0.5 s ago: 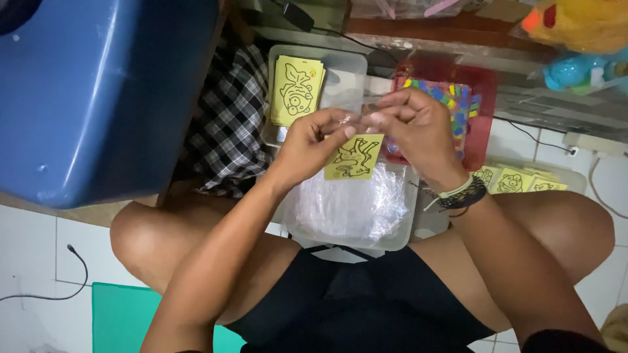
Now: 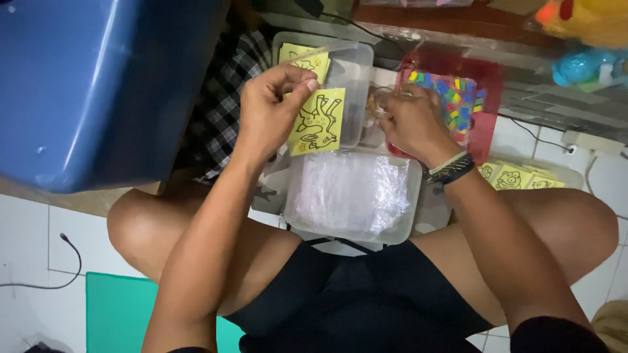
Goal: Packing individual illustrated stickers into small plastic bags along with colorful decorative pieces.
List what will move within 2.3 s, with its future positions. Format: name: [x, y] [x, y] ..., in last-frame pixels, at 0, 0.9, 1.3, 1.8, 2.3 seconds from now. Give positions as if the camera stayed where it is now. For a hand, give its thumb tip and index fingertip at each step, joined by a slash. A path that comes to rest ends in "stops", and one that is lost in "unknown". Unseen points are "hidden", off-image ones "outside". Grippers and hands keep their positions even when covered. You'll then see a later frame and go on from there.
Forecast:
clear bag with yellow deer sticker: [318, 118] [317, 123] [320, 124] [330, 137] [342, 148]
small packet of colorful pieces: hidden hidden [441, 103] [399, 104] [370, 116]
left hand: [313, 87]/[314, 80] [317, 93]/[315, 88] [319, 94]/[317, 89] [336, 112]/[333, 107] [349, 131]/[347, 122]
right hand: [384, 122]/[377, 103] [429, 118]/[429, 118] [445, 101]/[447, 100] [424, 114]/[434, 101] [390, 114]/[385, 108]

